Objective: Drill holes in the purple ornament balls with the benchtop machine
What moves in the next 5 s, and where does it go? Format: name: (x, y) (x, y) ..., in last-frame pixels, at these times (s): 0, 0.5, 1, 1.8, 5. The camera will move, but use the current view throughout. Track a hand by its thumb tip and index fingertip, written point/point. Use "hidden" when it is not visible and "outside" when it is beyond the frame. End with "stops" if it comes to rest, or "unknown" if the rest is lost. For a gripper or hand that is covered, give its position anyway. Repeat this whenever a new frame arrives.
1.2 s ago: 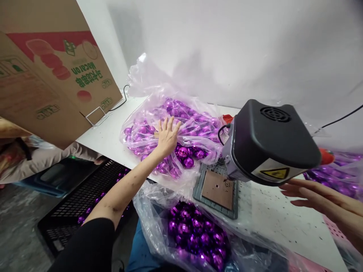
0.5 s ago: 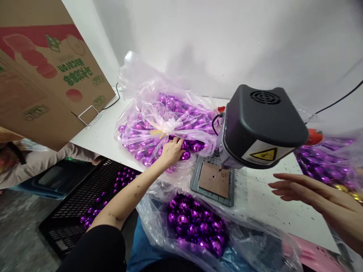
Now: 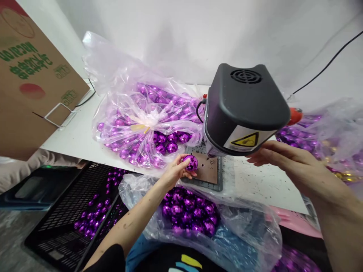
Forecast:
drill press lever with red handle: (294, 116) (294, 116) (290, 117) (297, 147) (296, 117)
purple faceted ornament ball: (191, 163) (200, 160) (206, 165) (206, 163) hidden
left hand: (191, 160)/(192, 157) (205, 165)/(201, 152) (209, 170)/(209, 159) (211, 169)/(209, 158) (177, 147)/(174, 135)
right hand: (261, 152)/(250, 147) (261, 154)/(252, 151) (308, 127)/(286, 121) (272, 140)/(270, 141) (272, 108)/(266, 114)

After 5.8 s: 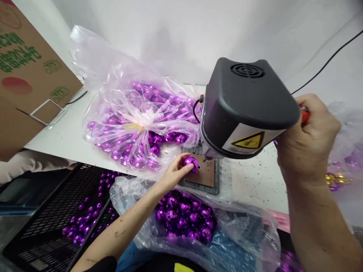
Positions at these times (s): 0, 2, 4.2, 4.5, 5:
drill press lever with red handle: (303, 116) (271, 194) hidden (303, 116) (303, 116)
purple faceted ornament ball: (191, 164) (202, 165) hidden hidden hidden
purple faceted ornament ball: hidden hidden (178, 154) (187, 163) (197, 164)
left hand: (193, 164)/(192, 155) (209, 171)/(206, 160) (181, 158)/(181, 145) (192, 169)/(191, 156) (203, 171)/(200, 157)
right hand: (278, 102)/(273, 116) (249, 180)/(246, 180) unknown

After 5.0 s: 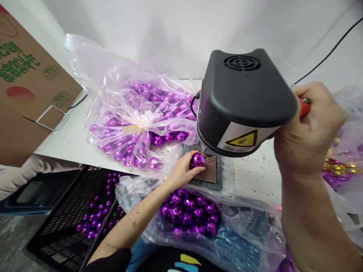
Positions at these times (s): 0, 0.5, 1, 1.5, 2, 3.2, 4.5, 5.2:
drill press lever with red handle: (304, 107) (303, 106) (305, 106) (306, 106) (304, 106) (269, 189) hidden hidden
left hand: (204, 168)/(200, 153) (206, 166)/(203, 154) (200, 160)/(197, 150) (202, 161)/(200, 154) (204, 163)/(201, 158) (209, 170)/(206, 156) (187, 195)/(187, 168) (157, 172)/(168, 157)
right hand: (286, 87)/(275, 107) (288, 88)/(276, 107) (288, 89)/(274, 106) (289, 89)/(274, 106) (289, 90)/(273, 106) (247, 175)/(244, 175) unknown

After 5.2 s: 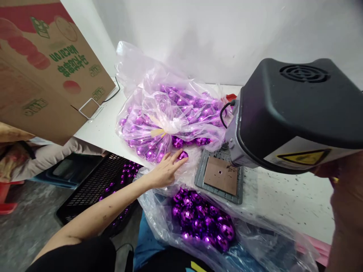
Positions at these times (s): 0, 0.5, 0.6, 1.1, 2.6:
purple faceted ornament ball: (183, 156) (189, 150) (190, 147) (206, 160) (224, 171)
left hand: (174, 171)/(187, 158) (192, 155)/(193, 145) (194, 151)/(193, 140) (203, 153)/(208, 148) (230, 177)/(227, 162)

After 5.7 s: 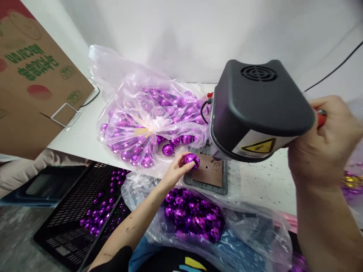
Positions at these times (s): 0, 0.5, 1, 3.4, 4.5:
purple faceted ornament ball: (192, 161) (208, 164) (209, 165) hidden hidden
purple faceted ornament ball: (175, 141) (175, 141) (175, 141) (175, 141) (206, 165)
left hand: (196, 162)/(194, 155) (213, 172)/(210, 157) (216, 171)/(211, 158) (191, 170)/(190, 155) (210, 170)/(206, 158)

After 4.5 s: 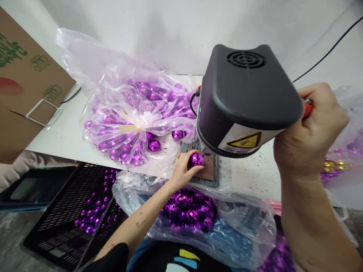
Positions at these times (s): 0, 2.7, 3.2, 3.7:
drill press lever with red handle: (306, 109) (297, 145) hidden hidden
purple faceted ornament ball: (154, 145) (154, 145) (154, 145) (169, 151)
left hand: (201, 165)/(197, 153) (205, 167)/(200, 152) (171, 163)/(172, 151) (166, 148)/(170, 142)
right hand: (286, 91)/(278, 107) (269, 154)/(261, 147) unknown

